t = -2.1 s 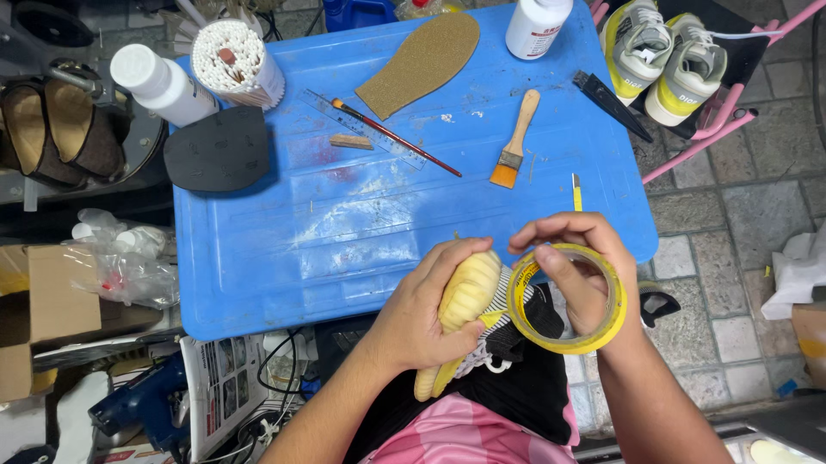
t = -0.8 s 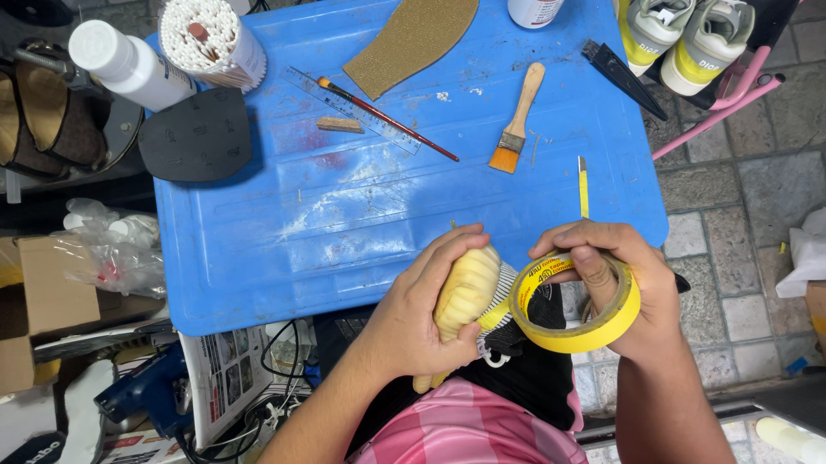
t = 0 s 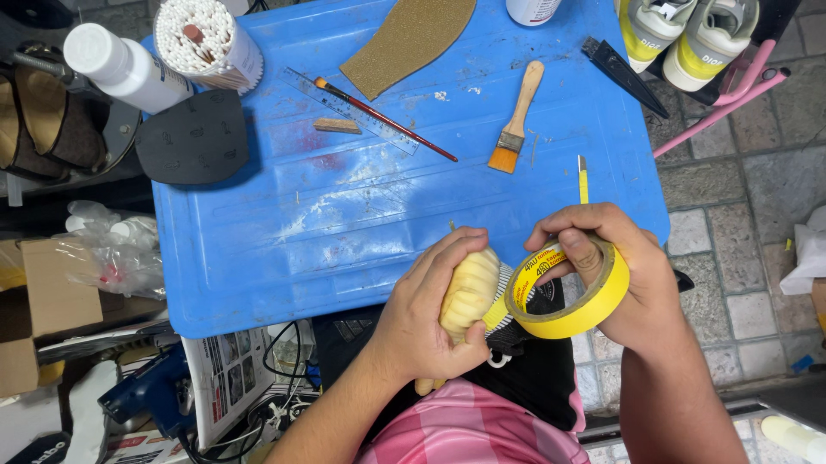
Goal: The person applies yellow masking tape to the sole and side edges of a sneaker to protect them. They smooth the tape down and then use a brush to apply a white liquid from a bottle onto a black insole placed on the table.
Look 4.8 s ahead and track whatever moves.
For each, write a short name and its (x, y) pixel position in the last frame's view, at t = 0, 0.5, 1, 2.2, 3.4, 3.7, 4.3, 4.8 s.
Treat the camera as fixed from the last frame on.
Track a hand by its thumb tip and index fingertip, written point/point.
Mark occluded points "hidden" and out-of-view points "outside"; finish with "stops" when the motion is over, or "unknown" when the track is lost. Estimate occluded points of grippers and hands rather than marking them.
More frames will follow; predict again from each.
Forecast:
striped sneaker with yellowed sole: (475, 302) (472, 302) (471, 304) (469, 308) (456, 317) (450, 321) (436, 328) (452, 261)
yellow masking tape roll: (568, 286) (560, 278) (556, 272) (544, 260) (515, 264) (518, 271) (511, 290) (566, 191)
left hand: (476, 324)/(481, 239) (488, 324)/(481, 241) (484, 324)/(481, 246) (485, 324)/(475, 256) (461, 315)/(457, 272) (452, 318)/(454, 276) (440, 330)/(438, 285) (418, 260)/(414, 209)
right hand: (569, 232)/(548, 227) (558, 226)/(539, 220) (551, 221)/(537, 218) (535, 212)/(523, 211) (532, 242)/(508, 222) (538, 250)/(514, 232) (539, 278)/(510, 253) (565, 190)/(499, 178)

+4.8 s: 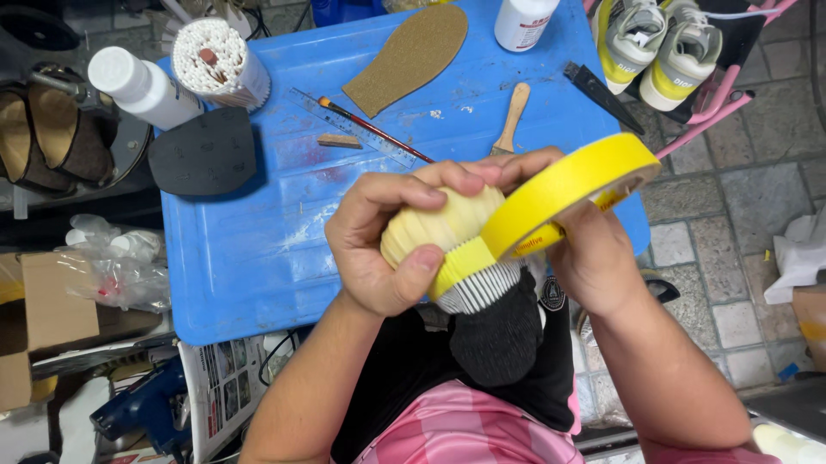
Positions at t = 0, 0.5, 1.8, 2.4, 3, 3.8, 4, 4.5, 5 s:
striped sneaker with yellowed sole: (465, 255) (441, 270) (523, 300) (466, 262) (459, 247) (470, 252) stops
yellow masking tape roll: (570, 196) (481, 311) (633, 335) (479, 326) (461, 345) (497, 327) (493, 333) (492, 322) (477, 325)
left hand: (433, 253)/(430, 206) (389, 324)/(400, 236) (505, 374)/(511, 302) (416, 313)/(406, 271) (397, 313)/(399, 276) (413, 317)/(416, 277) (411, 315)/(414, 275) (412, 315)/(415, 274) (413, 308)/(407, 270)
right hand: (570, 193)/(507, 183) (491, 246)/(450, 215) (661, 297)/(625, 267) (469, 318)/(484, 288) (516, 394)/(492, 330) (525, 384)/(533, 318) (517, 388)/(528, 329) (508, 376)/(527, 318) (494, 392)/(508, 320)

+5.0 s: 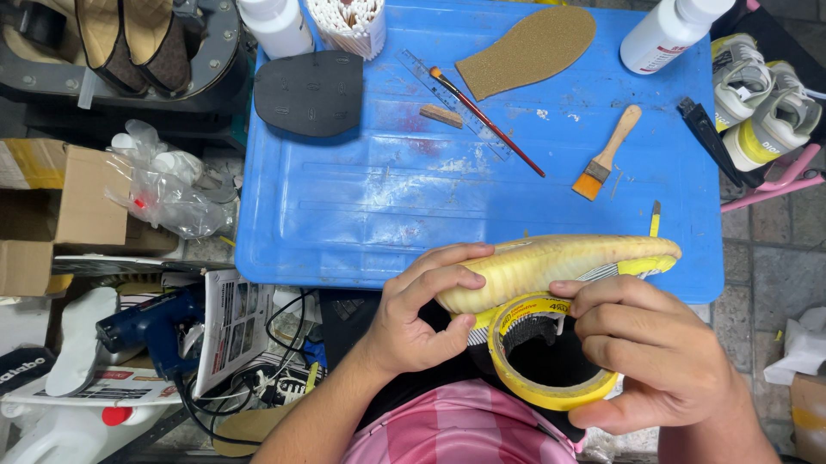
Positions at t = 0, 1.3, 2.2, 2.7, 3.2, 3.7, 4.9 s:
yellow masking tape roll: (552, 351) (532, 357) (576, 344) (583, 339) (581, 339) (581, 342) (583, 345)
left hand: (470, 317)/(478, 279) (472, 322)/(483, 266) (473, 316)/(481, 261) (469, 317)/(479, 257) (471, 317)/(481, 260) (474, 318)/(482, 265) (477, 320)/(480, 268)
right hand: (566, 423)/(584, 353) (539, 426)/(567, 391) (556, 400)/(582, 361) (562, 394)/(518, 342) (550, 380)/(502, 323) (547, 381)/(499, 324) (534, 377)/(498, 323)

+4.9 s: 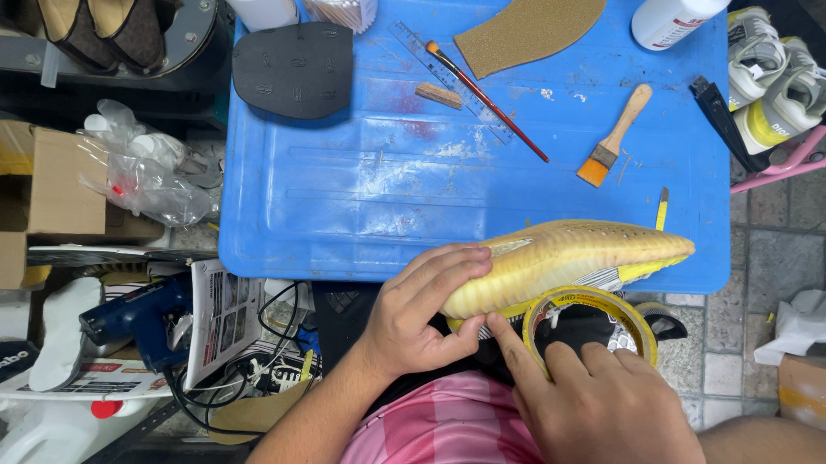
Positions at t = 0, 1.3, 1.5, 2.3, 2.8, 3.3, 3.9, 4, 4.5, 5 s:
yellow masking tape roll: (590, 342) (565, 338) (566, 335) (560, 332) (561, 318) (562, 307) (559, 294) (558, 294) (560, 302) (566, 307)
left hand: (478, 315)/(482, 262) (478, 305)/(476, 254) (474, 299)/(470, 249) (473, 295)/(467, 243) (471, 294)/(465, 245) (472, 296)/(466, 244) (474, 296)/(465, 246) (475, 301)/(470, 248) stops
right hand: (536, 373)/(501, 318) (529, 385)/(562, 366) (556, 417)/(569, 334) (537, 372)/(561, 331) (543, 344)/(564, 313) (544, 316)/(561, 300) (542, 294)/(562, 284) (540, 292)/(561, 285) (549, 301)/(565, 294) (565, 303)/(577, 294)

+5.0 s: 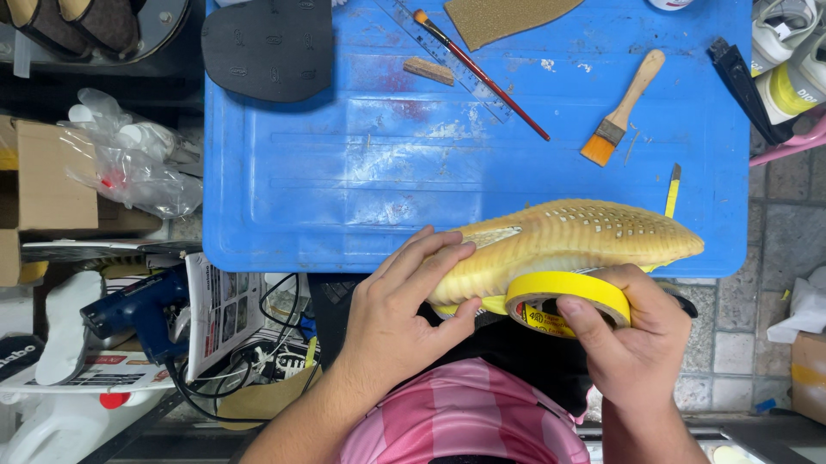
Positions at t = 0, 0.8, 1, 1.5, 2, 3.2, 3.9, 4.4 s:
yellow masking tape roll: (568, 304) (564, 304) (565, 306) (570, 342) (607, 350) (611, 334) stops
left hand: (472, 305)/(467, 248) (483, 303)/(487, 243) (483, 307)/(493, 246) (492, 309)/(505, 255) (493, 303)/(504, 251) (494, 306)/(505, 249) (490, 307)/(504, 250) (497, 299)/(504, 247)
right hand: (567, 300)/(579, 290) (560, 297)/(577, 287) (559, 301)/(576, 292) (592, 378)/(581, 350) (575, 407)/(578, 326) (549, 375)/(525, 311) (552, 371)/(526, 310) (551, 369)/(526, 309)

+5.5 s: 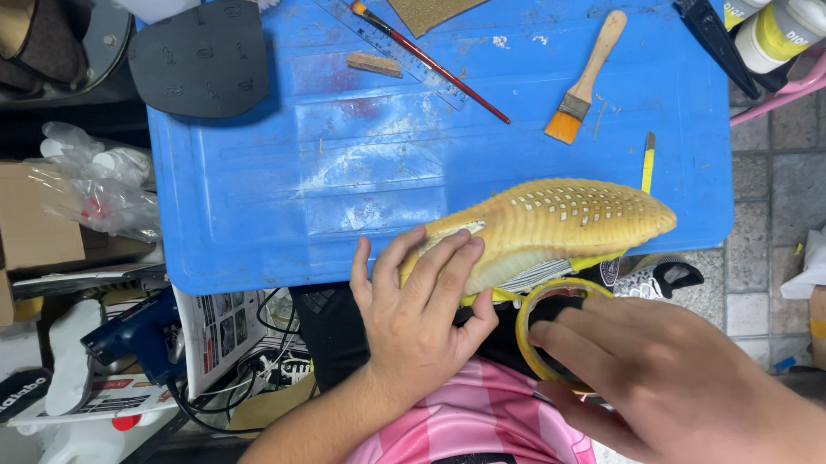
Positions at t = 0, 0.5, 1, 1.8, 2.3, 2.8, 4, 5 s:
yellow masking tape roll: (570, 334) (517, 307) (538, 350) (608, 318) (603, 335) (599, 326) (618, 299) (623, 296)
right hand: (555, 397)/(549, 346) (491, 360)/(494, 337) (552, 393)/(542, 365) (598, 372)/(585, 317) (601, 383)/(578, 322) (587, 366)/(562, 305) (597, 348)/(552, 288) (587, 346)/(552, 280)

